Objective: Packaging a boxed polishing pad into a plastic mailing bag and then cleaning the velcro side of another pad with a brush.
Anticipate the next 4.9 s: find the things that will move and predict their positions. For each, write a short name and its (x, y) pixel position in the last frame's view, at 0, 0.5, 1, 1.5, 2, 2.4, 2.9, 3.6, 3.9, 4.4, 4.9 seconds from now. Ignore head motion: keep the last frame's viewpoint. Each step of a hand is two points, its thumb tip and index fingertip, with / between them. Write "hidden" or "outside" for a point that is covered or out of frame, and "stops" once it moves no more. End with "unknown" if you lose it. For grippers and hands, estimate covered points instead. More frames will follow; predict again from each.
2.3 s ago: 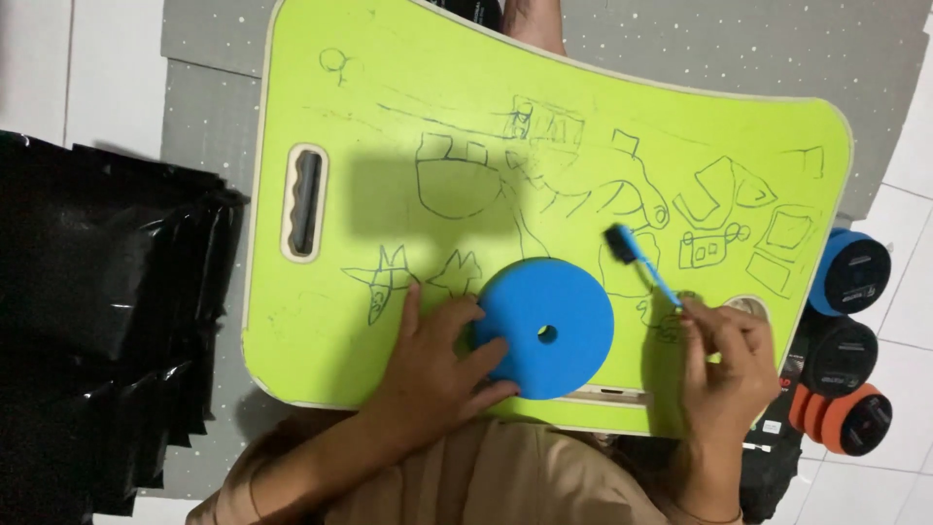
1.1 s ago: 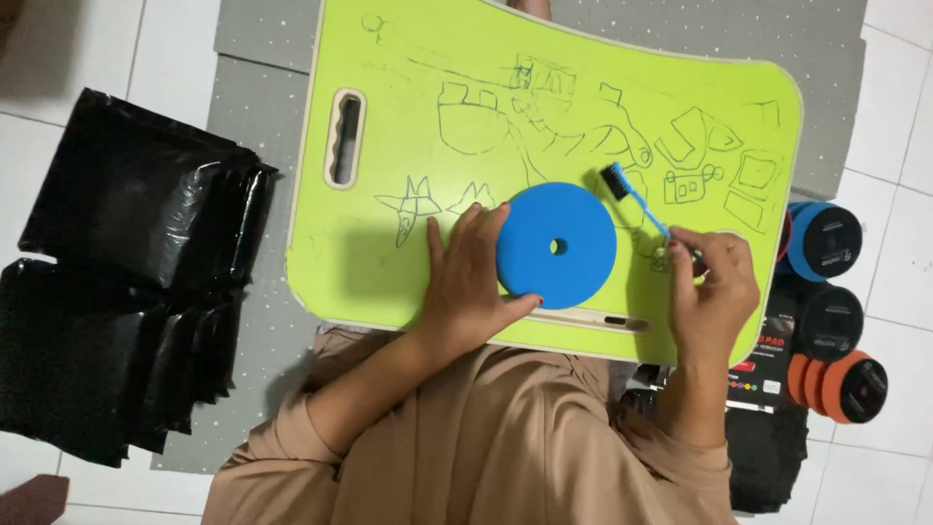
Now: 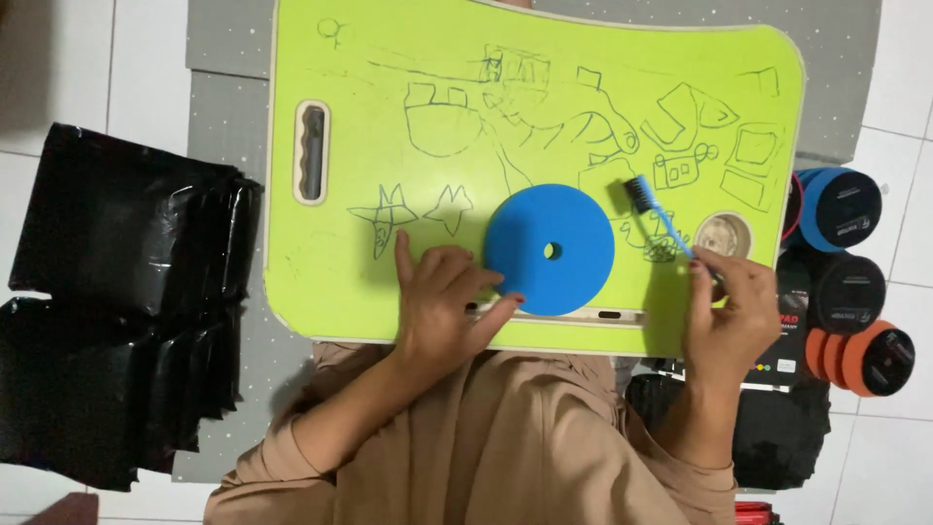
blue foam polishing pad with black velcro back: (550, 249) (549, 244) (543, 237) (543, 238) (543, 237) (545, 237) (548, 243) (553, 251) (551, 254) (553, 255) (537, 270)
blue toothbrush with black bristles: (672, 230) (685, 249) (614, 291) (587, 330) (611, 304) (585, 296) (622, 253) (562, 296) (630, 250) (565, 254) (570, 284)
left hand: (519, 299)/(495, 285) (506, 292)/(505, 255) (521, 297)/(503, 266) (525, 300)/(504, 267) (525, 297)/(503, 266) (536, 310)/(504, 266) (533, 299)/(503, 270) (518, 291)/(488, 234) (527, 297)/(488, 224) (531, 299)/(489, 221) (513, 296)/(486, 223)
right hand: (702, 261)/(701, 251) (712, 275)/(711, 268) (654, 316)/(652, 307) (620, 346)/(615, 339) (646, 323)/(644, 319) (619, 310)/(614, 307) (651, 276)/(651, 272) (600, 309)/(593, 302) (659, 274)/(660, 266) (602, 271)/(595, 261) (602, 295)/(594, 287)

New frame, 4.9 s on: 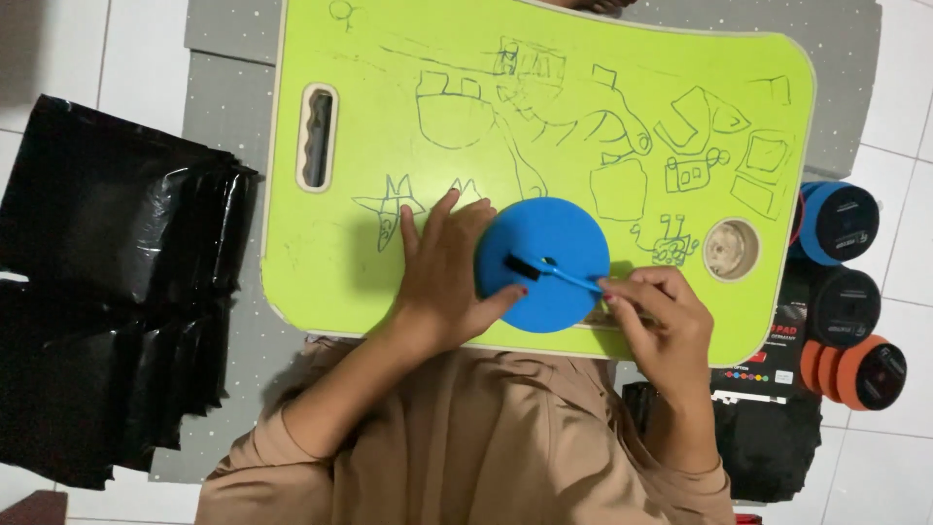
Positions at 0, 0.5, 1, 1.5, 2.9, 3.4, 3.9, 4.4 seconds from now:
blue toothbrush with black bristles: (576, 280) (588, 220) (655, 243) (653, 275) (584, 278) (570, 248) (633, 245) (639, 309)
left hand: (518, 291)/(493, 214) (521, 304)/(486, 218) (517, 304)/(499, 237) (515, 303)/(498, 238) (536, 319)/(498, 231) (543, 321)/(490, 214) (533, 296)/(503, 233) (505, 333)/(479, 231)
right hand: (608, 292)/(601, 283) (621, 240)/(619, 232) (682, 274)/(678, 263) (683, 299)/(679, 291) (620, 292)/(614, 285) (602, 266)/(600, 257) (653, 259)/(648, 253) (667, 327)/(664, 316)

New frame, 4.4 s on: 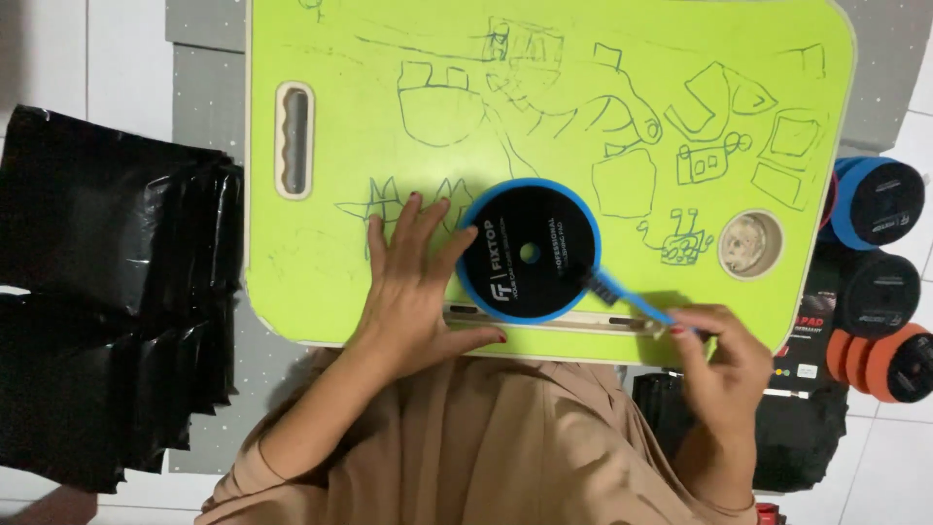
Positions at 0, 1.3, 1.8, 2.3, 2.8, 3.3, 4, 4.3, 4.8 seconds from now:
blue toothbrush with black bristles: (646, 309) (587, 318) (566, 293) (559, 235) (639, 179) (627, 305) (622, 230) (593, 202) (676, 271)
left hand: (502, 337)/(471, 232) (522, 326)/(475, 221) (520, 320)/(477, 215) (522, 320)/(468, 213) (517, 318)/(492, 233) (527, 310)/(487, 233) (522, 325)/(459, 218) (525, 324)/(467, 220) (528, 340)/(480, 227)
right hand: (676, 329)/(673, 317) (629, 331)/(621, 321) (609, 301)/(600, 293) (601, 248)/(596, 242) (672, 207)/(672, 202) (666, 325)/(661, 315) (661, 254)/(658, 248) (631, 228)/(631, 218) (704, 297)/(702, 288)

